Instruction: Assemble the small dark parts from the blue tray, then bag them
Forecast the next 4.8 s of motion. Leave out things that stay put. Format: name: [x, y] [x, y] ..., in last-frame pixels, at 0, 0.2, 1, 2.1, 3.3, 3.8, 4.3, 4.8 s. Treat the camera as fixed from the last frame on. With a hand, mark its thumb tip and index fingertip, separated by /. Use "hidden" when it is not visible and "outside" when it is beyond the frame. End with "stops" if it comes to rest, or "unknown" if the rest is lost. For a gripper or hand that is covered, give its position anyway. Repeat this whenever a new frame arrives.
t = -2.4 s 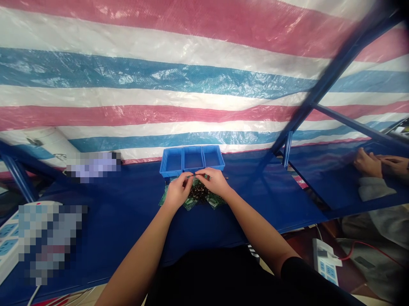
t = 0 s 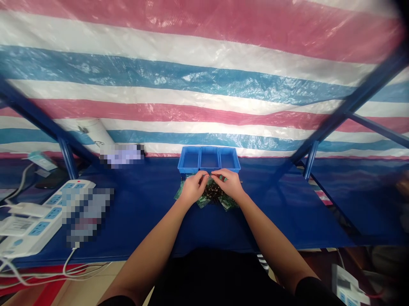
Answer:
small dark part: [210, 175] [210, 174] [209, 174] [211, 172] [228, 158] stops
small dark part: hidden hidden hidden hidden hidden [238, 178] [233, 178] [213, 176]
right hand: [213, 176]/[211, 173] [214, 176]/[210, 173] [214, 176]/[211, 173] [216, 175]/[213, 172] [249, 159]/[243, 159] [240, 182]/[240, 177] [235, 177]/[233, 177] [214, 178]/[213, 179]

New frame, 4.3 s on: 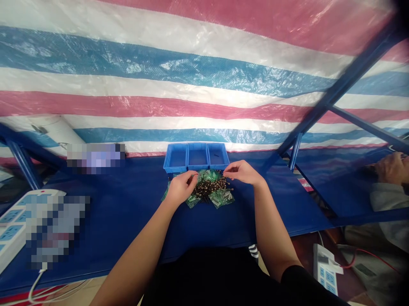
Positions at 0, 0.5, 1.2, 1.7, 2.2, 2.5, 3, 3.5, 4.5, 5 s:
small dark part: [223, 175] [202, 175] [199, 174] stops
right hand: [224, 174]/[223, 174] [204, 177]/[202, 177] [202, 178]/[200, 174] stops

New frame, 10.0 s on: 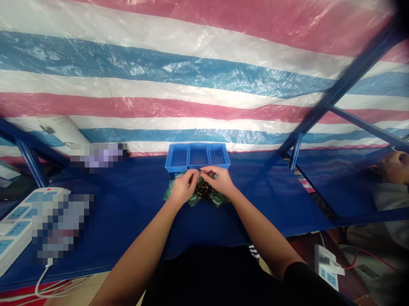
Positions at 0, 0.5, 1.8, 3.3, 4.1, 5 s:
small dark part: [200, 173] [200, 171] [196, 152] stops
right hand: [203, 175]/[200, 170] [203, 175]/[200, 171] [214, 177]/[208, 172] [211, 165]/[211, 165] [209, 168]/[209, 167] [208, 169]/[207, 170]

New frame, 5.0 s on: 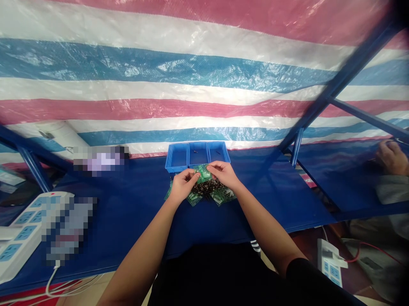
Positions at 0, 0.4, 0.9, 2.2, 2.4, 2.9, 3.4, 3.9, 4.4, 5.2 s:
left hand: [199, 175]/[197, 178] [199, 174]/[198, 173] [198, 175]/[198, 169] [200, 174]/[197, 169] [196, 171]/[193, 167] [195, 170]/[195, 171] [195, 171]/[194, 170] [196, 172]/[192, 164] [195, 170]/[192, 168] [195, 173]/[194, 170]
right hand: [208, 168]/[207, 169] [207, 169]/[207, 170] [207, 171]/[209, 170] [210, 166]/[208, 161] [209, 167]/[208, 164] [208, 170]/[208, 170] [210, 165]/[208, 168] [208, 168]/[210, 163] [208, 169]/[207, 160] [207, 173]/[208, 171]

